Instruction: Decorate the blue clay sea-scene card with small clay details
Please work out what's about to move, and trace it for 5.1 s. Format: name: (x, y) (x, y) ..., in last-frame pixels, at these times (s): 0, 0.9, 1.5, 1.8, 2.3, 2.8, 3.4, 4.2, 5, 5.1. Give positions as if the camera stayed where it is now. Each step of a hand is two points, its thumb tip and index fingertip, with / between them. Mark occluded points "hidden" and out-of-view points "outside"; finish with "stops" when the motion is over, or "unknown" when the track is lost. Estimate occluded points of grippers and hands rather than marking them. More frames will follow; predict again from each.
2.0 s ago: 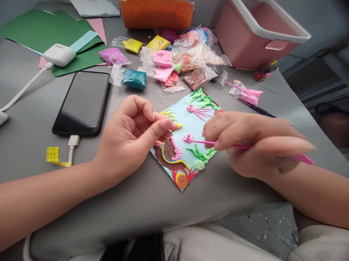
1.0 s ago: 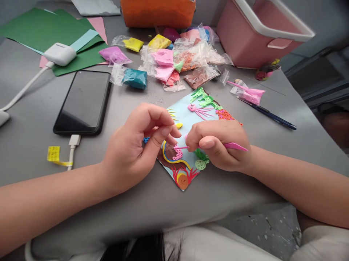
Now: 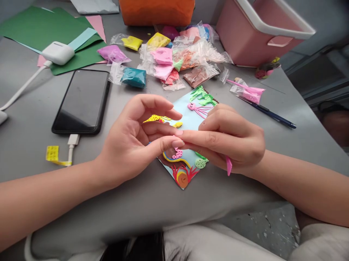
pink sculpting tool: (228, 162) (237, 161) (259, 140) (251, 128) (240, 145) (257, 129) (266, 128) (234, 148) (255, 137) (251, 139)
small pink clay lump: (176, 138) (181, 139) hidden hidden hidden hidden hidden (150, 105) stops
left hand: (189, 140)/(167, 113) (198, 148)/(178, 123) (185, 132)/(177, 121) (185, 139)/(180, 134) (180, 119)/(179, 119) (190, 108)/(186, 112) (181, 89)/(174, 117) (203, 129)/(156, 117) (198, 127)/(155, 118) (198, 128)/(156, 119)
right hand: (184, 143)/(176, 141) (186, 142)/(182, 150) (220, 121)/(217, 135) (200, 114)/(203, 116) (190, 122)/(193, 122) (206, 104)/(207, 105) (204, 112)/(207, 110) (186, 128)/(184, 131) (235, 139)/(226, 148) (229, 138)/(223, 151)

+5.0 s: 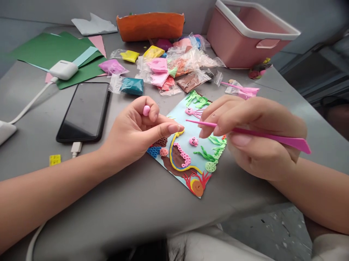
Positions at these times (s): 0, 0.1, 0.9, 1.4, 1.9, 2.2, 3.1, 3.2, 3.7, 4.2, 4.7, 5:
pink sculpting tool: (245, 132) (243, 135) (236, 138) (228, 144) (223, 147) (223, 145) (227, 145) (233, 142) (241, 156) (238, 155) (236, 154) (257, 131)
small pink clay lump: (146, 110) (148, 112) (149, 112) (146, 111) (153, 115) (153, 116) (155, 117) (159, 118) (177, 125) hidden hidden hidden
left hand: (192, 127)/(152, 121) (193, 128)/(153, 122) (173, 100)/(158, 125) (161, 102)/(153, 122) (171, 107)/(162, 126) (169, 109)/(162, 126) (170, 110)/(163, 129) (165, 109)/(164, 129) (187, 127)/(178, 110) (185, 135)/(178, 118) (187, 131)/(176, 119) (178, 121)/(178, 126)
right hand: (228, 136)/(220, 145) (223, 136)/(217, 148) (216, 138)/(208, 151) (208, 142)/(210, 158) (202, 144)/(204, 159) (203, 145)/(208, 160) (204, 141)/(209, 159) (208, 137)/(208, 154) (196, 131)/(183, 132) (188, 135)/(183, 141) (185, 134)/(181, 136) (204, 117)/(208, 121)

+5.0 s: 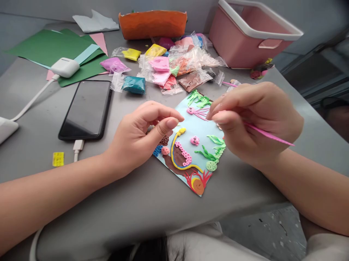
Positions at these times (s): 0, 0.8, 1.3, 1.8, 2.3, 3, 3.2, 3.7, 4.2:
pink sculpting tool: (259, 130) (243, 150) (236, 160) (244, 142) (242, 146) (239, 152) (237, 152) (242, 152) (262, 149)
left hand: (180, 120)/(180, 125) (197, 131)/(161, 130) (200, 141)/(154, 130) (198, 133)/(155, 128) (194, 114)/(157, 127) (179, 106)/(161, 126) (175, 106)/(163, 126) (178, 111)/(166, 132) (176, 118)/(183, 112)
right hand: (206, 116)/(210, 120) (188, 137)/(189, 137) (185, 145)/(177, 138) unknown

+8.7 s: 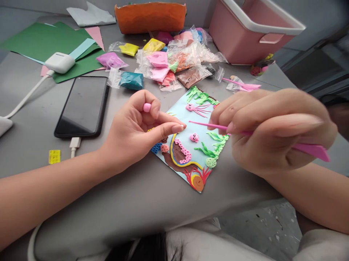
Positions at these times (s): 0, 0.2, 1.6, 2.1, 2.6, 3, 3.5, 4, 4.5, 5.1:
pink sculpting tool: hidden hidden (223, 143) (219, 145) (262, 149) (232, 152) (226, 148) (233, 139) (235, 145) (250, 150)
small pink clay lump: (147, 107) (147, 108) (148, 108) (157, 114) hidden hidden hidden hidden hidden hidden
left hand: (183, 128)/(153, 117) (184, 129)/(152, 118) (183, 107)/(156, 120) (190, 124)/(161, 125) (173, 113)/(177, 122) (189, 130)/(187, 109) (186, 129)/(180, 122) (182, 119)/(183, 123) (183, 113)/(178, 108) (178, 105)/(177, 118)

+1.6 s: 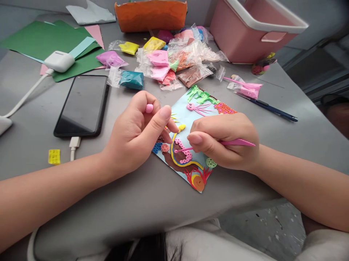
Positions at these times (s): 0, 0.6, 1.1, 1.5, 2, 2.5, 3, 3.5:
pink sculpting tool: (225, 144) (221, 145) (265, 149) (233, 152) (228, 148) (235, 139) (237, 145) (252, 151)
small pink clay lump: (149, 108) (157, 113) hidden hidden hidden hidden hidden hidden
left hand: (184, 106)/(157, 120) (191, 124)/(162, 124) (174, 113)/(177, 122) (190, 130)/(188, 108) (187, 129)/(181, 122) (183, 119)/(184, 123) (183, 113)/(178, 107) (179, 105)/(177, 118)
right hand: (182, 142)/(212, 155) (181, 147)/(202, 157) (221, 137)/(191, 131) (186, 131)/(179, 130) (185, 127)/(185, 130) (199, 115)/(192, 119) (194, 125)/(187, 127) (187, 134)/(195, 136)

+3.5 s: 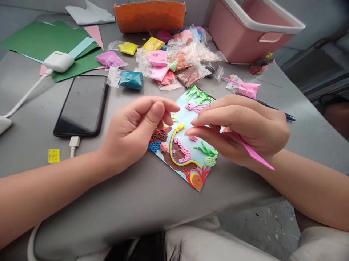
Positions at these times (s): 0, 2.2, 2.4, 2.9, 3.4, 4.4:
pink sculpting tool: (248, 149) (236, 148) (244, 156) (230, 156) (252, 150) (236, 149)
small pink clay lump: hidden (145, 109) (148, 110) (154, 116) hidden hidden
left hand: (177, 104)/(176, 117) (180, 99)/(155, 119) (174, 101)/(158, 121) (180, 109)/(163, 127) (173, 108)/(172, 119) (188, 133)/(187, 109)
right hand: (185, 133)/(193, 135) (258, 145)/(211, 154) (204, 150)/(202, 162) (189, 154)/(194, 163) (210, 125)/(199, 128) (184, 130)/(183, 133)

